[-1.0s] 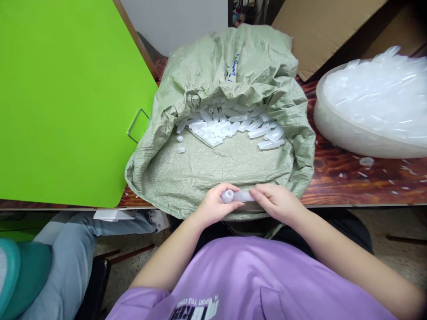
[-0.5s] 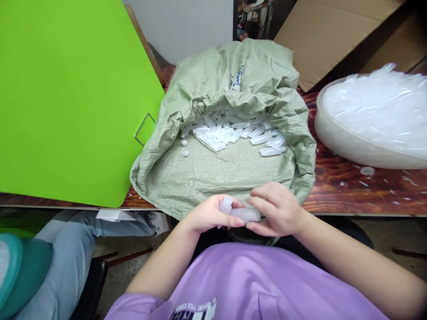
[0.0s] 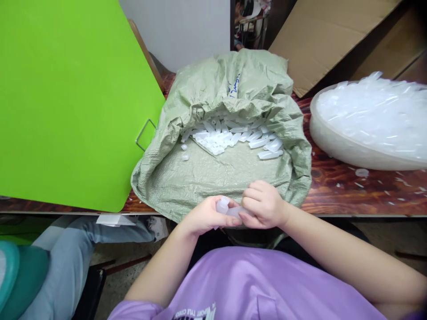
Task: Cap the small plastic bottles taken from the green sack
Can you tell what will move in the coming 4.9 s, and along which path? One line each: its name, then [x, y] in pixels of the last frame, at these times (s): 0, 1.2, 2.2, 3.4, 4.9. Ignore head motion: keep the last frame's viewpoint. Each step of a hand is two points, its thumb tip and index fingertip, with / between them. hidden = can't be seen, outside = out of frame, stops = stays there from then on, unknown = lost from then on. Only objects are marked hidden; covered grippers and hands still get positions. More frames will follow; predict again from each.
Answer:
pair of small white plastic bottles: [230, 209] [243, 214] [247, 215] [242, 210] [245, 241]
small translucent bottle cap: hidden hidden [257, 213] [256, 209] [260, 243]
left hand: [240, 224]/[237, 213] [263, 232]/[246, 217] [257, 225]/[253, 229] [252, 226]/[248, 217] [255, 261]/[245, 250]
right hand: [238, 210]/[246, 209] [271, 146]/[278, 145] [259, 215]/[249, 205] [258, 218]/[251, 204] [252, 251]/[264, 248]

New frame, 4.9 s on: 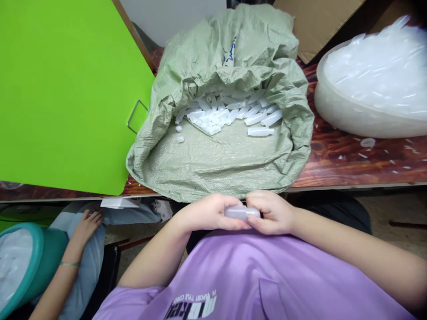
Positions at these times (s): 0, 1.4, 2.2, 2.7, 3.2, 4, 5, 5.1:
bunch of small white plastic bottles: hidden hidden hidden hidden hidden [180, 134] [184, 145] [184, 144]
left hand: [248, 229]/[240, 221] [184, 131]/[187, 127] unknown
right hand: [246, 220]/[258, 218] [216, 132]/[212, 130] [222, 134]/[215, 133] [220, 133]/[214, 134] [219, 133]/[214, 134] [219, 130]/[217, 129] [240, 160]/[237, 153] [239, 161]/[237, 155]

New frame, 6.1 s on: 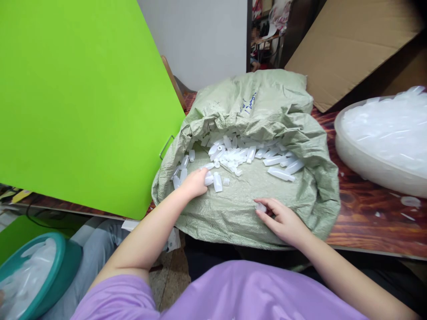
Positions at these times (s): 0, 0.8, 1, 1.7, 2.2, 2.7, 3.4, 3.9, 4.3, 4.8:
bunch of small white plastic bottles: [208, 178] [205, 172] [206, 170] [250, 224] [253, 222] [253, 227] [248, 221] [268, 251] [270, 250] [235, 227]
small translucent bottle cap: [260, 207] [262, 204] [263, 203] [277, 227] [277, 224] [269, 229] [264, 223] [288, 254] [294, 263] hidden
left hand: [203, 187]/[207, 175] [201, 181]/[202, 169] [203, 178]/[204, 166] [247, 238]/[253, 218] [249, 237]/[257, 219] [246, 236]/[256, 223] [246, 231]/[250, 216] [262, 252]/[265, 241] [259, 255]/[271, 238] [245, 245]/[241, 218]
right hand: [258, 211]/[254, 203] [260, 208]/[255, 198] [262, 207]/[257, 197] [285, 234]/[272, 232] [272, 222]/[277, 227] [273, 228]/[272, 229] [263, 227]/[259, 220] [264, 191]/[262, 194] [227, 188]/[225, 178] [233, 184]/[230, 183]

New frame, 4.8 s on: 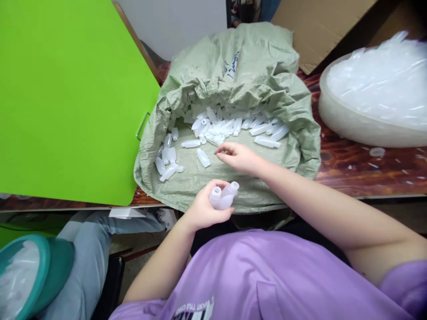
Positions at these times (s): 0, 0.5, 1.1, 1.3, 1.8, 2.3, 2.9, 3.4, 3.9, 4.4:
bunch of small white plastic bottles: [223, 196] [223, 182] [233, 185] [231, 184] [232, 189] [226, 210] [238, 203] [223, 174] [229, 181] [228, 187]
small translucent bottle cap: [219, 153] [247, 181] [255, 188] [252, 187] [252, 193] [246, 210] hidden hidden hidden hidden
small translucent bottle cap: hidden hidden hidden hidden hidden hidden [232, 151] [248, 181] [251, 182] [247, 192]
left hand: [234, 211]/[229, 188] [234, 192]/[234, 181] [241, 196]/[239, 185] [241, 195]/[239, 185] [243, 202]/[240, 191] [234, 219]/[234, 203] [254, 214]/[248, 203] [230, 169]/[226, 166] [232, 176]/[231, 180] [235, 180]/[230, 190]
right hand: [219, 157]/[216, 156] [254, 188]/[243, 182] [253, 187]/[251, 191] [251, 190]/[250, 190] [247, 196]/[252, 194] [231, 163]/[230, 159] [236, 155]/[230, 149] [247, 190]/[237, 175] [256, 190]/[246, 185] [263, 201]/[246, 198]

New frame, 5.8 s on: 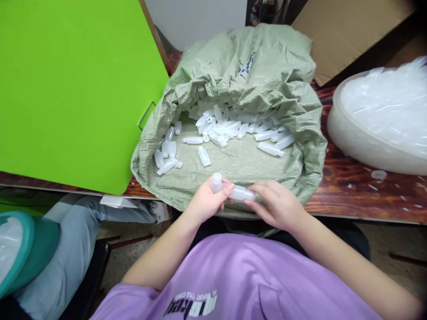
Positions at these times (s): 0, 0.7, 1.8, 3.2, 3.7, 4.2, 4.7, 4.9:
bunch of small white plastic bottles: [230, 190] [194, 222] [239, 208] [240, 216] [238, 219] [224, 222] hidden hidden
small translucent bottle cap: [250, 196] [208, 235] hidden hidden hidden hidden hidden hidden
small translucent bottle cap: hidden [225, 148] [254, 205] [250, 215] [248, 217] [231, 219] hidden hidden
left hand: [236, 187]/[230, 188] [200, 220]/[198, 219] [245, 221]/[240, 212] [244, 224]/[238, 221] [241, 226]/[243, 224] [238, 243]/[224, 234] [236, 236]/[235, 231] [218, 219]/[221, 221]
right hand: [249, 203]/[248, 192] [224, 155]/[227, 155] [257, 213]/[247, 200] [248, 226]/[245, 212] [248, 225]/[246, 220] [234, 194]/[234, 192] [232, 139]/[233, 133] [232, 141]/[234, 136]

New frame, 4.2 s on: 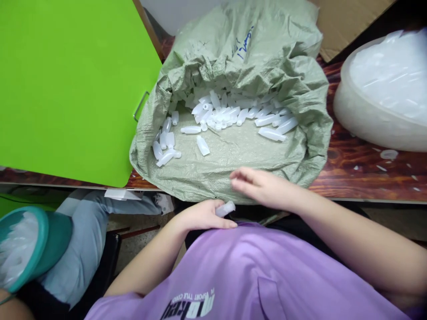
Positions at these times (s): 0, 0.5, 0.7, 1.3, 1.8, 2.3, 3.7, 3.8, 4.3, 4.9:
small white plastic bottle: [203, 146] [203, 146] [203, 146] [223, 160] [230, 197] [228, 202] [228, 203] [228, 208] [224, 215] hidden
small translucent bottle cap: hidden hidden hidden [242, 158] [243, 196] [239, 199] [237, 204] [237, 209] [230, 214] hidden
left hand: [238, 228]/[225, 221] [237, 222]/[237, 218] [217, 205]/[221, 208] [218, 165]/[219, 160] [223, 211]/[227, 208] [220, 215]/[224, 211] [235, 213]/[223, 211] [234, 217]/[224, 215] [234, 231]/[224, 229] [205, 174]/[213, 173]
right hand: [233, 181]/[233, 179] [231, 126]/[231, 120] [230, 129]/[232, 122] [241, 167]/[243, 160] [257, 201]/[241, 199] [248, 208]/[233, 203] [234, 213]/[233, 201] [233, 216]/[238, 210] [224, 197]/[226, 193] [230, 121]/[232, 119]

